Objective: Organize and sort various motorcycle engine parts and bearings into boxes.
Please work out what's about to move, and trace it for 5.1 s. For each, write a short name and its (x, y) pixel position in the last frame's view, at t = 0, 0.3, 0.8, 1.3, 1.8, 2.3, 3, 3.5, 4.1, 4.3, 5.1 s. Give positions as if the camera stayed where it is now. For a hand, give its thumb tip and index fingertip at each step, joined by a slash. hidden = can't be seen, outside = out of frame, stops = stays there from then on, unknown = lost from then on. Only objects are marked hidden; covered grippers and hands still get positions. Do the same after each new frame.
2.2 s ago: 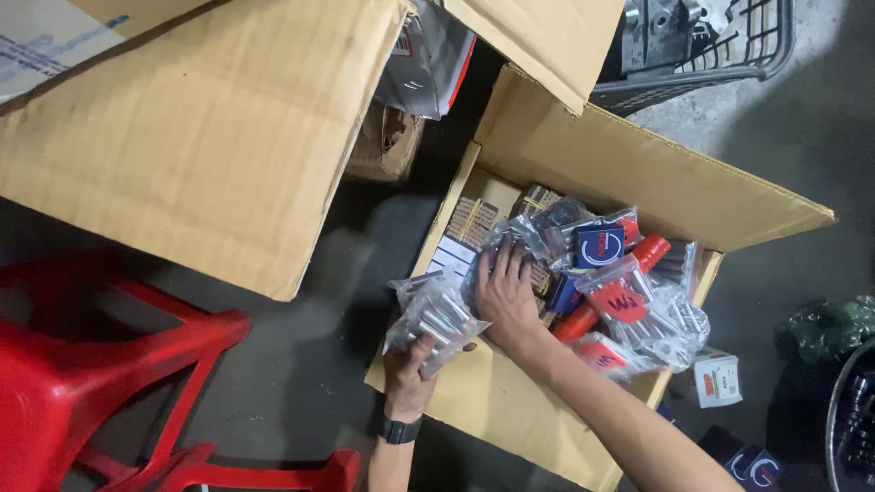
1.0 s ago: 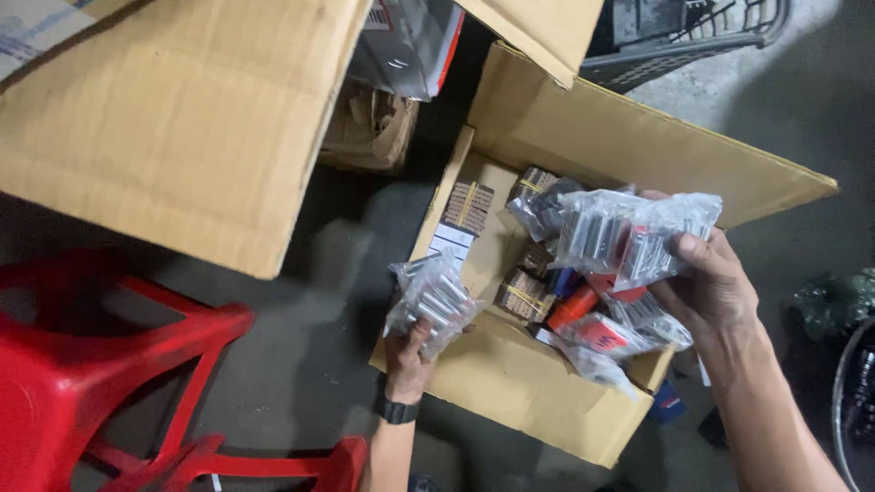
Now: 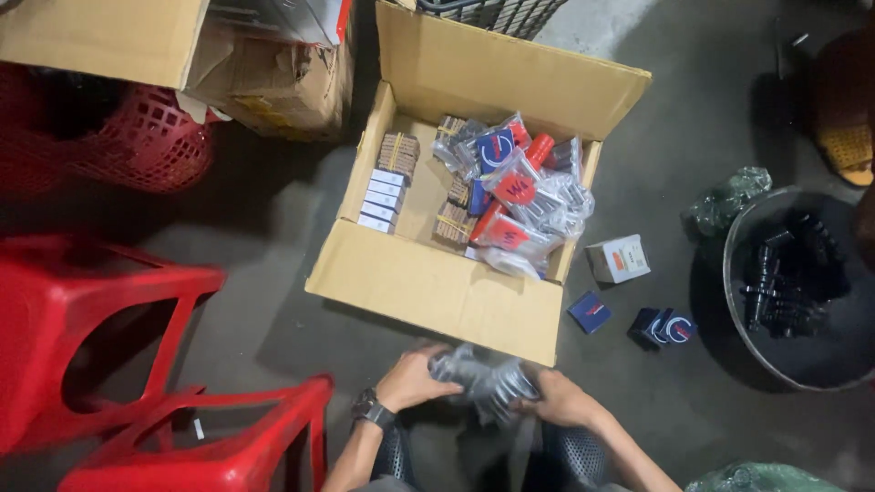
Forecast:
red-labelled bags of pins: (511, 239) (511, 239) (495, 233) (530, 244) (491, 413) (483, 398) stops
red-labelled bag of pins: (525, 193) (525, 193) (525, 193) (525, 193) (525, 193) (525, 193) (553, 181) (418, 298) (403, 343) (388, 338) (388, 338)
crumpled clear bag of metal parts: (567, 208) (567, 208) (567, 208) (567, 208) (567, 208) (567, 208) (549, 216) (539, 221) (653, 251) (626, 344) (537, 367)
left hand: (460, 389)/(449, 351) (442, 384)/(425, 357) (443, 303)/(428, 241) (445, 300)/(423, 245) (438, 285)/(428, 254) (442, 274)/(423, 246) (479, 253)/(474, 230) (431, 291)/(439, 276) (412, 350)/(402, 339) (433, 371)/(423, 365) (429, 300)/(436, 249)
right hand: (514, 405)/(521, 374) (568, 356)/(564, 352) (489, 274)/(505, 208) (535, 256)/(559, 229) (508, 410)/(503, 369) (529, 369)/(508, 335) (548, 212)/(572, 179) (525, 233)/(556, 189) (699, 265)/(700, 259) (661, 354)/(656, 348) (543, 246)/(548, 231)

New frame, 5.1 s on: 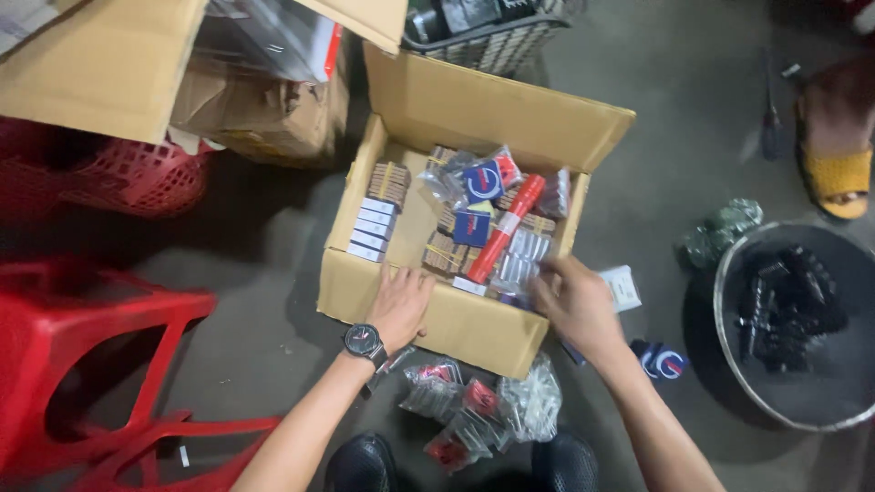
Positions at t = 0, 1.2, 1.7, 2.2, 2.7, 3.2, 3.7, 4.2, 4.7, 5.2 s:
small blue bearing box: (470, 228) (410, 284) (365, 260) stops
small blue bearing box: (483, 180) (483, 180) (487, 198) (396, 216) stops
red plastic tube: (506, 228) (506, 228) (506, 228) (506, 228) (502, 228) (425, 246) (405, 221) stops
red-labelled bag of pins: (498, 168) (498, 168) (498, 168) (498, 168) (498, 168) (498, 168) (481, 179) (481, 226) (411, 177) (411, 177)
clear bag with dark round part: (448, 178) (448, 178) (448, 178) (448, 178) (448, 178) (448, 178) (448, 178) (448, 178) (470, 172) (430, 201)
left hand: (423, 329)/(430, 278) (408, 275)/(406, 251) (366, 254)/(351, 224) (374, 261)/(362, 228) stops
right hand: (534, 280)/(540, 265) (489, 222)/(487, 197) (489, 214)/(494, 191) (452, 229)/(433, 203) (501, 254)/(479, 234) (433, 240)/(444, 222) (489, 186)/(502, 146) (483, 239)/(484, 239) (466, 180)/(479, 163) (460, 207)/(472, 185)

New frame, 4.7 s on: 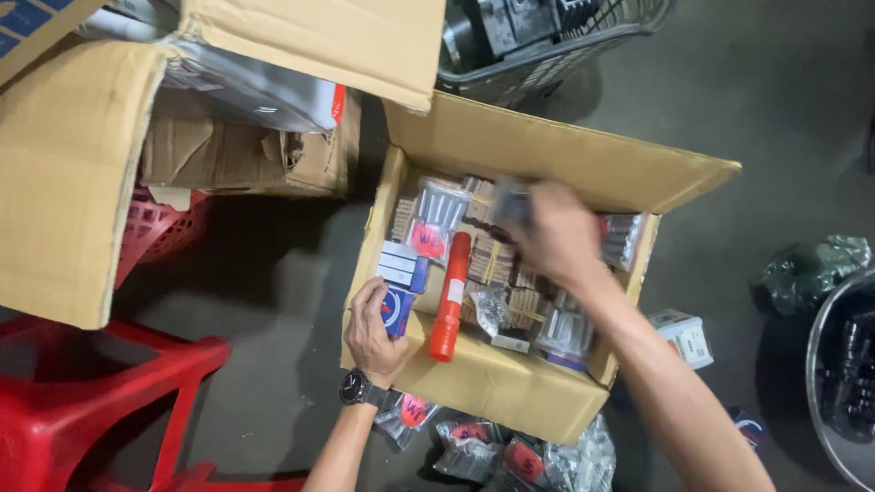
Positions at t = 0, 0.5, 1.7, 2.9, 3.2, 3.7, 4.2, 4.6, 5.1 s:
small blue bearing box: (395, 310) (396, 309) (317, 314) (472, 256) stops
clear bag with dark round part: (513, 206) (466, 250) (409, 245) stops
flat clear bag of steel pins: (566, 327) (566, 327) (566, 327) (557, 283) (485, 291) (519, 222) stops
small white-sided bearing box: (510, 343) (510, 343) (510, 343) (510, 343) (510, 343) (510, 343) (485, 337) (462, 332) (429, 324)
small bag with green label: (489, 307) (489, 307) (419, 311) (443, 286) stops
left hand: (395, 314)/(383, 283) (396, 315)/(385, 285) (334, 305)/(319, 292) (561, 322)/(559, 282) (492, 306)/(485, 279) (496, 313)/(494, 304) (541, 331)/(514, 310) (535, 342)/(504, 327) (450, 347)/(434, 315)
right hand: (510, 222)/(526, 201) (506, 266)/(518, 231) (423, 319)/(419, 305) (595, 274)/(595, 235) (597, 359)/(570, 335) (578, 352)/(546, 334) (558, 338)/(560, 335) (566, 336)/(559, 324) (563, 326)/(564, 323)

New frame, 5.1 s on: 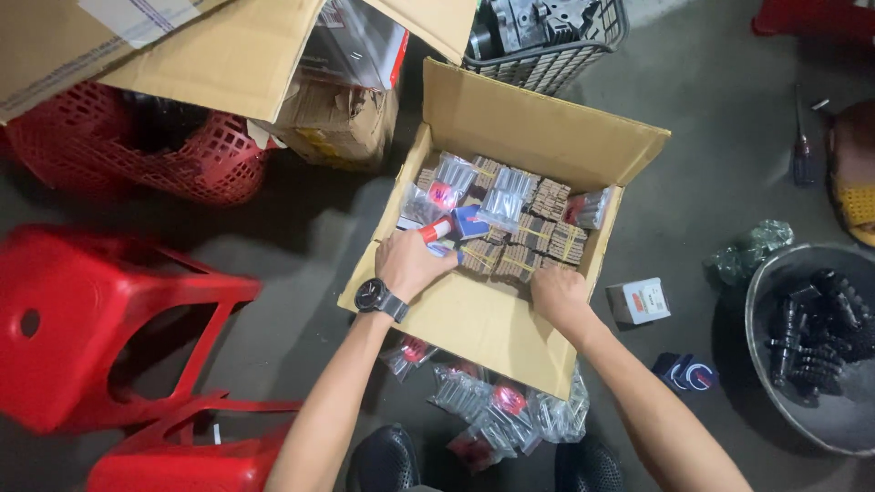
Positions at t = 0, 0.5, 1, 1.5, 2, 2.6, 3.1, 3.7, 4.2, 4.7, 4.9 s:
small blue bearing box: hidden hidden hidden hidden (552, 214) (543, 198) stops
left hand: (456, 255)/(446, 238) (475, 255)/(453, 252) (519, 284)/(506, 293) (515, 281)/(508, 284) (521, 292)/(515, 293) (519, 294)/(515, 294) (517, 299)/(511, 299) (462, 288)/(460, 273) (457, 300)/(463, 265) (449, 314)/(461, 274) (451, 309)/(464, 273)
right hand: (542, 287)/(543, 288) (519, 289)/(538, 291) (522, 291)/(538, 293) (521, 289)/(544, 286) (544, 221)/(577, 215) (728, 362)/(733, 358) (671, 396)/(694, 367) (592, 402)/(602, 373) (569, 404)/(582, 380) (567, 392)/(566, 369) (566, 392)/(578, 378)

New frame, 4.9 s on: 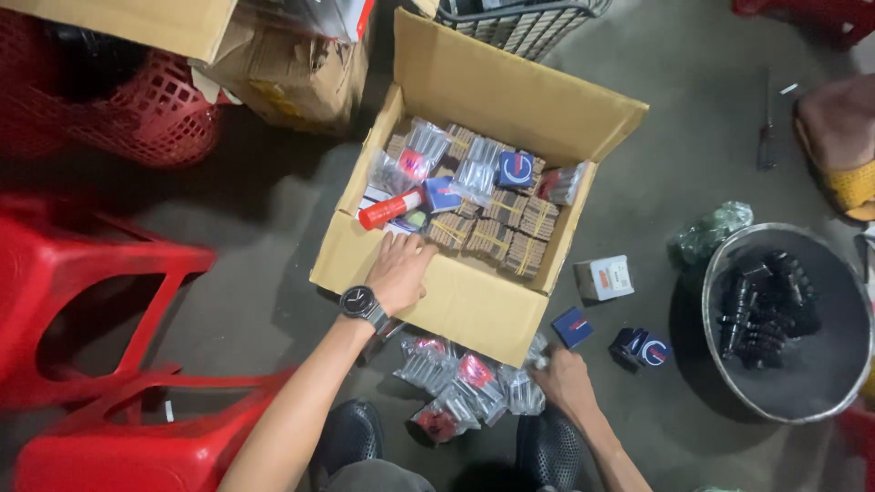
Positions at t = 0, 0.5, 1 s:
crumpled clear bag of metal parts: (526, 380) (610, 346) (525, 215)
right hand: (535, 371)/(548, 357) (634, 357)/(638, 349) (550, 210)/(556, 205)

